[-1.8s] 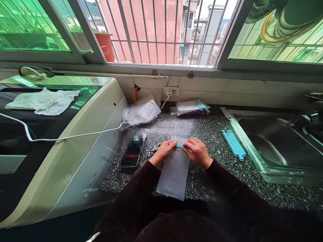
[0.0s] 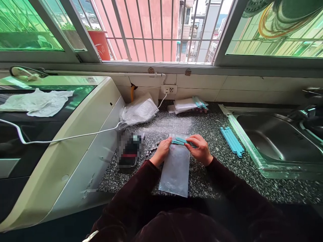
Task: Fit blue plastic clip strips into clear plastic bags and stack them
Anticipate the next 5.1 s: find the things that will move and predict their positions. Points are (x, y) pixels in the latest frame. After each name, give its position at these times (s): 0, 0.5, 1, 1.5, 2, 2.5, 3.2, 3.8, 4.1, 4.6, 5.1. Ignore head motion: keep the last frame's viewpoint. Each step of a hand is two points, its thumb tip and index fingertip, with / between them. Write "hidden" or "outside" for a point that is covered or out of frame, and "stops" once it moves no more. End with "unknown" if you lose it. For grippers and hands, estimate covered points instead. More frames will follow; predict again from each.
clear plastic bag: (176, 167) (176, 166) (176, 165) (175, 161) (174, 159) (174, 158) (174, 158) (173, 162) (175, 157) (178, 161) (179, 162)
blue plastic clip strip: (181, 142) (189, 141) (194, 140) (199, 138) (196, 134) (196, 132) (195, 131) (200, 137) (203, 136) (216, 131) (206, 139)
left hand: (174, 136)/(175, 144) (172, 136)/(175, 141) (171, 135)/(173, 140) (168, 132)/(169, 139) (164, 131)/(165, 137) (162, 130)/(165, 135) (161, 130)/(163, 136) (165, 130)/(167, 136) (170, 133)/(172, 138) (177, 142)/(177, 142) (176, 141)/(179, 142)
right hand: (185, 143)/(185, 141) (192, 139)/(191, 137) (201, 135)/(201, 134) (211, 131)/(211, 131) (215, 129)/(214, 127) (218, 128)/(215, 128) (212, 130)/(209, 128) (196, 139)/(196, 136) (196, 138)/(197, 135) (206, 130)/(208, 129) (195, 139)/(196, 136)

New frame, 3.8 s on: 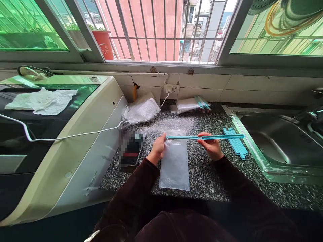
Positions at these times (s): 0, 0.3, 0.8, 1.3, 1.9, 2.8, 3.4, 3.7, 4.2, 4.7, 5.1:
clear plastic bag: (175, 162) (176, 158) (179, 162) (180, 162) (179, 161) (180, 161) (180, 165) stops
blue plastic clip strip: (202, 138) (205, 137) (219, 132) (208, 140) (201, 141) (197, 139) (189, 141) (185, 139) (182, 140) stops
left hand: (167, 130)/(169, 136) (172, 133)/(173, 138) (179, 142)/(179, 142) (177, 141)/(181, 143) (175, 139)/(172, 142) (175, 139)/(173, 142) (179, 141)/(178, 143) (180, 142)/(180, 143) (181, 143)/(181, 146) (180, 143)/(179, 148) (181, 143)/(178, 149)
right hand: (197, 140)/(198, 137) (198, 139)/(199, 136) (208, 131)/(210, 129) (197, 140)/(198, 137) (194, 142)/(194, 140) (201, 141)/(201, 137) (197, 143)/(197, 140) (194, 144)/(194, 142) (193, 145)/(192, 142) stops

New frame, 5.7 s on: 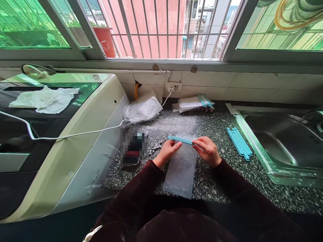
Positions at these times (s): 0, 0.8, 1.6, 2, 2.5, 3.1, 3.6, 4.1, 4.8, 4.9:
clear plastic bag: (182, 165) (178, 170) (175, 171) (177, 170) (184, 161) (182, 170) (181, 158) (180, 159) (181, 164) (183, 160)
blue plastic clip strip: (182, 140) (189, 148) (186, 148) (186, 147) (191, 138) (187, 145) (182, 137) (183, 138) (184, 140) (185, 137)
left hand: (184, 144)/(183, 145) (181, 142)/(177, 148) (183, 143)/(179, 147) (182, 142)/(177, 148) (188, 154)/(184, 160) (186, 147)/(184, 146) (176, 138)/(175, 138) (178, 139)/(176, 138) (182, 142)/(182, 143) (185, 145)/(184, 147)
right hand: (194, 145)/(191, 142) (197, 142)/(194, 137) (191, 153)/(194, 154) (190, 151)/(195, 153) (198, 143)/(200, 145) (193, 150)/(196, 151) (189, 149)/(192, 152) (196, 141)/(198, 134) (197, 143)/(196, 141) (199, 141)/(199, 138)

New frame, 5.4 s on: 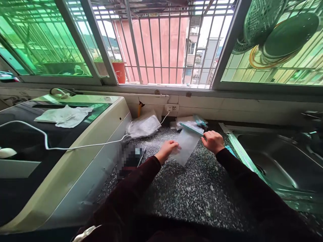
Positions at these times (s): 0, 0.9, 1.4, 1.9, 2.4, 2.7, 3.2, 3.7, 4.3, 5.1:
clear plastic bag: (187, 144) (188, 123) (185, 122) (188, 121) stops
blue plastic clip strip: (192, 130) (200, 121) stops
folded clear plastic bag: hidden hidden hidden (148, 123) (161, 115) (189, 152) (201, 181) (186, 185) (193, 182) (190, 173)
left hand: (180, 143)/(177, 145) (177, 125)/(177, 124) unknown
right hand: (202, 137)/(204, 137) (199, 124)/(202, 124) (184, 125)/(187, 125) (172, 135)/(174, 136) (186, 133)/(187, 136) (210, 140)/(209, 142) (216, 158)/(220, 163) (213, 161)/(215, 162) (207, 199)/(204, 195) (211, 193)/(213, 201)

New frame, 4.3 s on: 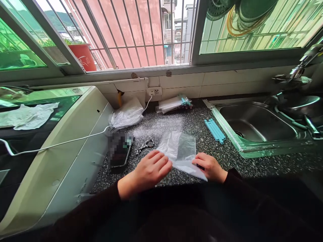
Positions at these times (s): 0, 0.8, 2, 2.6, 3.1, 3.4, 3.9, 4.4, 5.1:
folded clear plastic bag: (180, 155) (179, 148) (170, 144) (171, 154) (167, 146) (160, 141) (162, 143) (167, 155) (170, 149)
left hand: (168, 165)/(170, 165) (175, 162)/(176, 154) (165, 138)/(166, 143) (164, 136)/(166, 142) (160, 134)/(158, 137) (154, 126)/(153, 128) (157, 127)/(156, 129) (168, 138)/(168, 138) (168, 140)/(169, 137)
right hand: (195, 165)/(192, 163) (197, 160)/(200, 166) (167, 165)/(167, 158) (166, 143)/(175, 143) (169, 137)/(178, 140) (171, 149)/(175, 149) (170, 154)/(176, 157) (174, 140)/(177, 143) (178, 136)/(182, 141)

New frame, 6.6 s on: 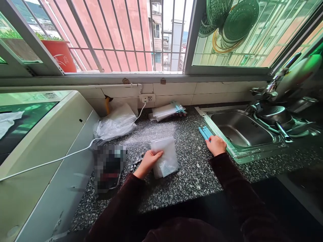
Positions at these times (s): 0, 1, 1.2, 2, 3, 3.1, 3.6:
blue plastic clip strip: (204, 135) (185, 135) (175, 137) (164, 145) (165, 147) (166, 148) (166, 150)
left hand: (165, 153)/(164, 154) (162, 151)/(162, 151) (161, 151)/(161, 151) (159, 151)/(160, 150) (157, 144)/(161, 149) stops
right hand: (207, 140)/(209, 141) (188, 139)/(191, 140) (179, 139)/(182, 141) (172, 147)/(173, 147) (171, 149)/(172, 147) (171, 150)/(170, 146) (170, 151)/(169, 150)

